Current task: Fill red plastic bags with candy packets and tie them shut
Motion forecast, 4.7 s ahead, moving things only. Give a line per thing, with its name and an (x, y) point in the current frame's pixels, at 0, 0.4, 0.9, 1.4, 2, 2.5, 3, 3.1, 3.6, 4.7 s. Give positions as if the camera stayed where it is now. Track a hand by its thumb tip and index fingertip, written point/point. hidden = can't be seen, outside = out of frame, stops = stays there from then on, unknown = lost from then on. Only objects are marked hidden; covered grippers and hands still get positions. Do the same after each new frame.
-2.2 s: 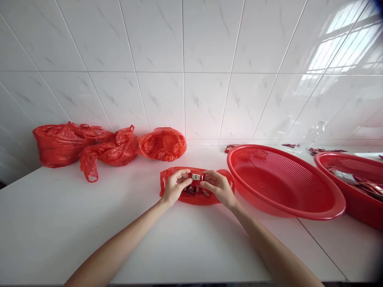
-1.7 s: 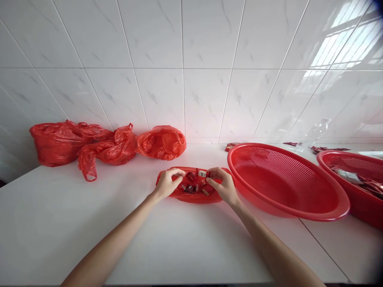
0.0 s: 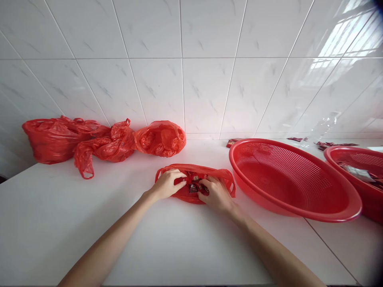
red candy packet with white label: hidden (200, 182) (197, 176) (202, 176) (198, 176) (198, 177) (197, 177) (197, 177) (207, 170) hidden
left hand: (185, 181)/(189, 178) (185, 179)/(189, 175) (196, 179)/(199, 181) (199, 182)/(200, 179) (197, 180)/(199, 179) (196, 178)/(194, 187) (201, 183)/(205, 183) (200, 183)/(205, 184) (197, 184)/(200, 178) (197, 180)/(199, 183)
right hand: (200, 192)/(200, 189) (201, 181)/(197, 183) (200, 181)/(196, 181) (203, 177)/(204, 176) (202, 178)/(205, 185) (203, 178)/(206, 187) (204, 177)/(206, 186) (204, 177)/(207, 186) (211, 169)/(213, 179) (213, 186)/(206, 181)

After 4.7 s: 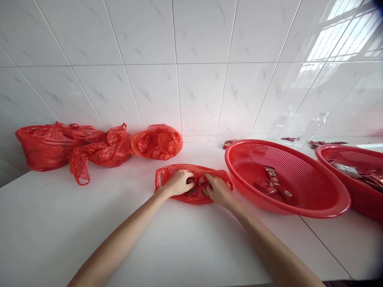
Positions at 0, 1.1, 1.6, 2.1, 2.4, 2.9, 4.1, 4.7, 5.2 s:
left hand: (194, 183)/(196, 185) (202, 170)/(202, 179) (197, 164)/(202, 169) (202, 174)/(203, 165) (201, 172)/(201, 159) (201, 171)/(202, 166) (201, 169)/(200, 180) (201, 169)/(200, 180) (203, 171)/(198, 182)
right hand: (210, 187)/(203, 183) (213, 171)/(215, 169) (212, 175)/(215, 171) (214, 170)/(214, 163) (212, 172)/(213, 168) (204, 179)/(207, 178) (215, 168)/(217, 173) stops

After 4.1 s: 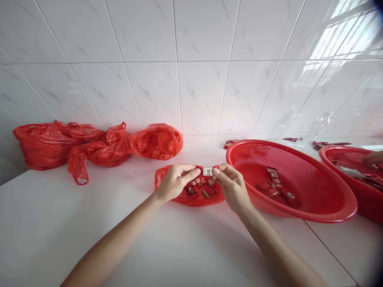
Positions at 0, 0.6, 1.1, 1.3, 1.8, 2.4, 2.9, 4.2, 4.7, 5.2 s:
red plastic bag of candy packets: (193, 190) (193, 190) (193, 190) (193, 190) (193, 190) (193, 190) (193, 190) (193, 190) (176, 179) hidden
left hand: (201, 170)/(200, 182) (201, 170)/(201, 181) (204, 173)/(198, 183) (203, 172)/(196, 185) (202, 171)/(196, 186) (201, 171)/(202, 181) (201, 172)/(196, 184) (170, 181)/(171, 172) (145, 157)/(154, 147) (131, 127)/(130, 118)
right hand: (216, 170)/(218, 175) (216, 171)/(219, 175) (216, 171)/(219, 176) (217, 171)/(219, 177) (216, 171)/(219, 178) (216, 171)/(219, 179) (216, 171)/(218, 177) (210, 182)/(203, 176) (219, 178)/(214, 177) (229, 133)/(228, 128)

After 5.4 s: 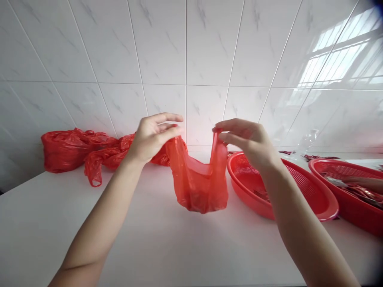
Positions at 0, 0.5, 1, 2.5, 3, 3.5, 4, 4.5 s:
red plastic bag of candy packets: (200, 182) (220, 177) (216, 171) (212, 167) (211, 167) (205, 171) stops
left hand: (185, 131)/(185, 121) (217, 130)/(219, 116) (184, 131)/(188, 120) (192, 145)/(185, 155) (207, 153)/(206, 159) (198, 157)/(192, 164) (196, 160)/(196, 155) (194, 157)/(194, 164)
right hand: (222, 133)/(219, 127) (223, 140)/(227, 119) (233, 144)/(228, 147) (226, 143)/(229, 153) (207, 150)/(209, 157) (207, 168)/(195, 148) (205, 163)/(208, 169) (199, 162)/(199, 158)

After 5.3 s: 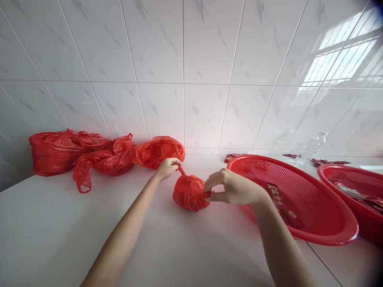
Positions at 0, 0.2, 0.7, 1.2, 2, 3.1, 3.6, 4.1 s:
red plastic bag of candy packets: (191, 193) (191, 191) (200, 194) (186, 195) (191, 197) (157, 181) (90, 195) hidden
left hand: (179, 167)/(182, 165) (183, 161)/(187, 159) (198, 160)/(197, 164) (180, 147)/(180, 147) (189, 152)/(188, 157) (132, 145)/(132, 141) unknown
right hand: (208, 196)/(208, 202) (206, 169)/(207, 175) (196, 181)/(195, 152) (189, 194)/(186, 192) (184, 185)/(189, 189) (205, 161)/(198, 158) (221, 153)/(215, 155) (224, 153)/(219, 155)

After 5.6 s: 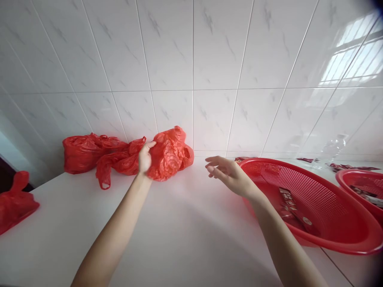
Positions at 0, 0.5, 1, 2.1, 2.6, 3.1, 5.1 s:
empty red plastic bag: (167, 154) (189, 162) (192, 160) (213, 175) (203, 171) (203, 181) (210, 209)
left hand: (158, 142)/(164, 143) (176, 156)/(172, 162) (165, 149)/(168, 148) (204, 181)/(210, 185) unknown
right hand: (209, 168)/(206, 161) (218, 159)/(219, 153) (220, 161)/(222, 151) (229, 175)/(212, 173) (237, 172)/(218, 170) (209, 190)/(200, 195) (220, 211)/(215, 203)

